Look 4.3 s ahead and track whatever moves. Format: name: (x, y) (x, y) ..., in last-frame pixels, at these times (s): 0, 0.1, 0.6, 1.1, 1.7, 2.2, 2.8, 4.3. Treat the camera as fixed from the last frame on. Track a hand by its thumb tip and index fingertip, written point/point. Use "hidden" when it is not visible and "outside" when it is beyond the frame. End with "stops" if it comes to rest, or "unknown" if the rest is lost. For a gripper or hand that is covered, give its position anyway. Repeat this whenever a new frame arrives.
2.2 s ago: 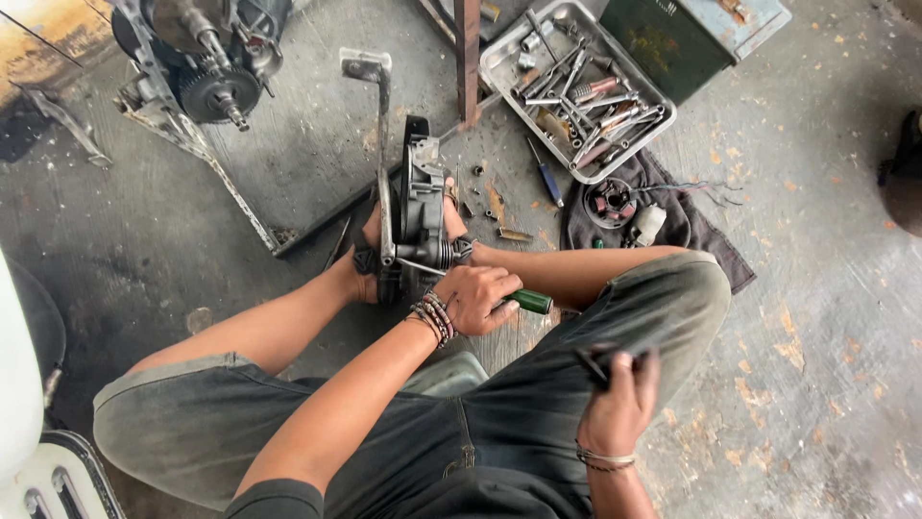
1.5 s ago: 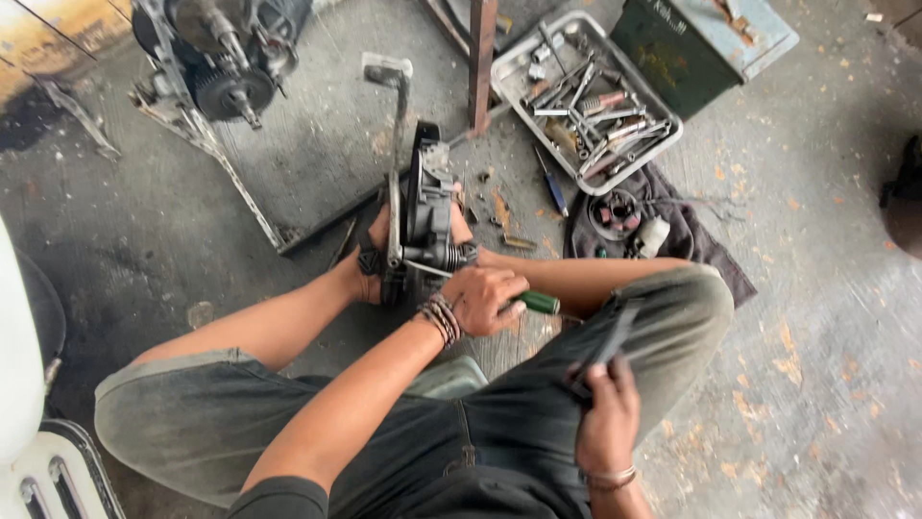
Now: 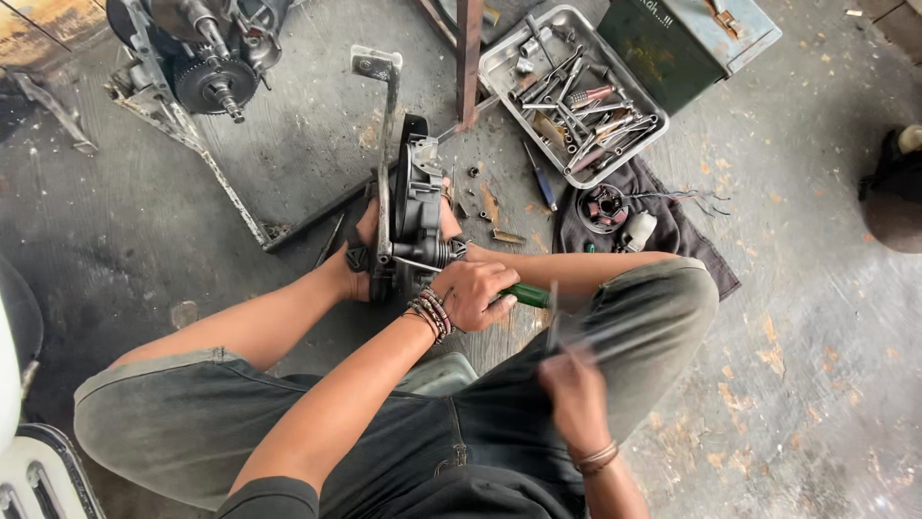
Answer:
engine casing with kick-start lever: (416, 206) (416, 206) (416, 206) (416, 206) (415, 209) (418, 211) (422, 205) (430, 219)
long green-handled screwdriver: (493, 287) (487, 296) (507, 308) (502, 300) (567, 232) (527, 224) (470, 221) hidden
dark metal pliers: (565, 343) (570, 350) (606, 312) (549, 294) (587, 265) (548, 258) (497, 237) (487, 234)
left hand: (516, 306)/(505, 297) (512, 311)/(505, 299) (531, 337)/(541, 313) (519, 317)/(542, 306) (378, 261)/(370, 240) (388, 281)/(386, 271) (414, 198)/(408, 201) (415, 200)/(406, 223)
right hand: (591, 367)/(578, 374) (569, 372)/(559, 378) (613, 315)/(598, 301) (556, 319)/(542, 301) (604, 265)/(589, 279) (562, 251)/(549, 263) (477, 235)/(490, 240) (455, 235)/(462, 235)

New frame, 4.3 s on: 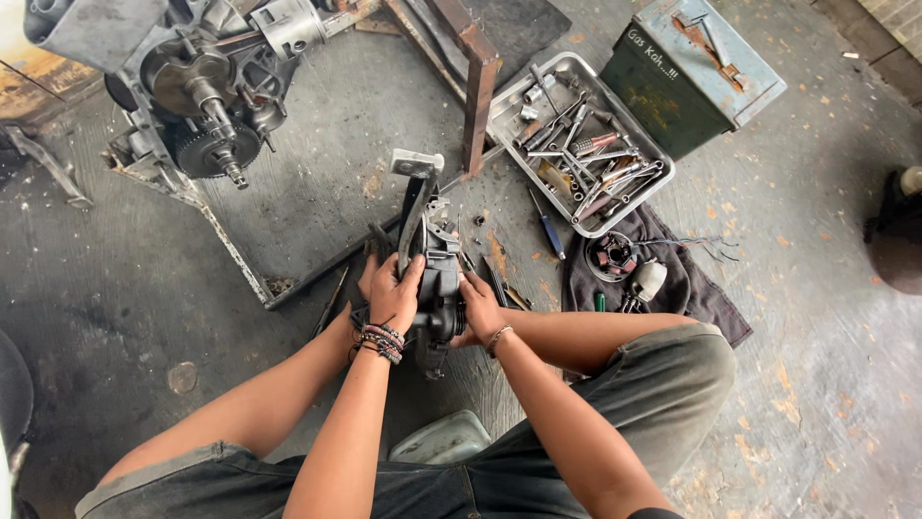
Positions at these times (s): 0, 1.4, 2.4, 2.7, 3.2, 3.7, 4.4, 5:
engine casing with kick-start lever: (436, 271) (416, 275) (412, 280) (405, 281) (409, 279) (413, 297) (408, 313) (417, 347)
left hand: (424, 263)/(414, 285) (402, 289)/(402, 309) (387, 298)/(389, 320) (382, 299)/(385, 323) (383, 300)/(388, 317) (372, 296)/(386, 305) (391, 330)/(392, 354) (413, 420)/(416, 422)
right hand: (463, 289)/(469, 286) (398, 397)/(404, 342) (382, 399)/(386, 368) (395, 408)/(386, 362) (408, 397)/(401, 389) (378, 258)/(415, 265) (390, 304)/(409, 291) (396, 345)/(429, 329)

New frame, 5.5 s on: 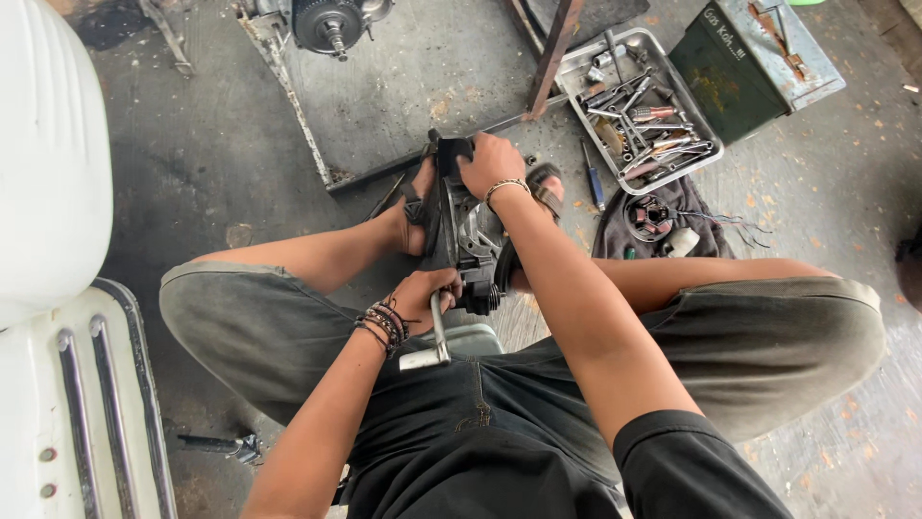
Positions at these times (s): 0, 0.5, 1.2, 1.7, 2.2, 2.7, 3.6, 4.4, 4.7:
engine casing with kick-start lever: (468, 231) (485, 226) (504, 125) (495, 98) (497, 99) (489, 113) stops
left hand: (450, 292)/(458, 299) (466, 297)/(471, 299) (467, 180)/(464, 188) (462, 144)/(461, 157) (467, 167)/(454, 155) (460, 190)/(456, 176) (467, 192)/(460, 178) (464, 197)/(458, 181) (456, 184)/(459, 176)
right hand: (454, 167)/(473, 157) (494, 154)/(502, 163) (516, 43)/(526, 64) (504, 25)/(515, 36) (508, 25)/(517, 34) (500, 27)/(507, 31) (497, 38)/(502, 25) stops

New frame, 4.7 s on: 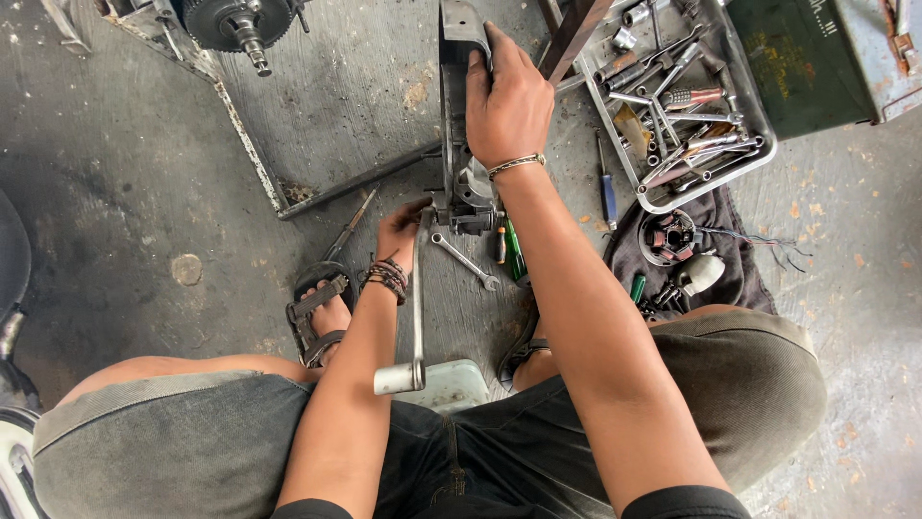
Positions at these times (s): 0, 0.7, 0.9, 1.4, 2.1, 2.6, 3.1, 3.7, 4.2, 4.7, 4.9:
engine casing with kick-start lever: (464, 147) (465, 144) (467, 139) (462, 132) (456, 163) (448, 171) (456, 174) (472, 168) (430, 196) (382, 226) (373, 250)
left hand: (431, 215)/(435, 204) (439, 210)/(449, 202) (438, 211)/(444, 199) (422, 181)/(409, 173) (454, 95)/(426, 66) (448, 139)/(417, 97) (457, 143)/(419, 115) (438, 161)/(419, 133) (407, 158)/(363, 149) (315, 215)/(281, 210) (316, 250)/(275, 247)
right hand: (480, 63)/(490, 31) (482, 69)/(487, 38) (487, 71)/(493, 39) (485, 74)/(488, 41) (450, 95)/(457, 75) (436, 120)/(456, 111) (543, 199)/(558, 231) (526, 214)/(542, 220) (513, 190)/(526, 196) (473, 202)/(491, 199) (451, 192)/(466, 177)

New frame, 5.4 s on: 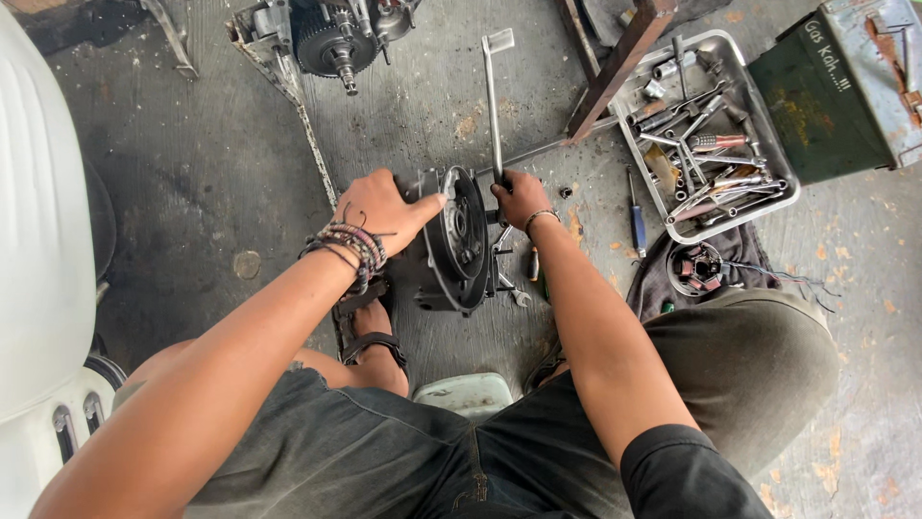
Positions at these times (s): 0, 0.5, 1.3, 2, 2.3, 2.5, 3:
engine casing with kick-start lever: (444, 239) (453, 217) (479, 224) (495, 224) (492, 227) (495, 230) (495, 221)
long green-handled screwdriver: (552, 254) (552, 254) (552, 254) (558, 241) (554, 244) (565, 252) (562, 276)
left hand: (440, 199)/(395, 211) (442, 144)/(432, 124) (484, 140)/(493, 131) (515, 125)/(512, 142) (513, 126)/(511, 140) (514, 127)/(510, 136) (505, 142)/(489, 150)
right hand: (492, 193)/(496, 190) (492, 182)/(489, 176) (553, 248)/(564, 247) (548, 264)/(551, 270) (550, 269)/(556, 276) (552, 271)/(565, 273) (548, 299)/(563, 295)

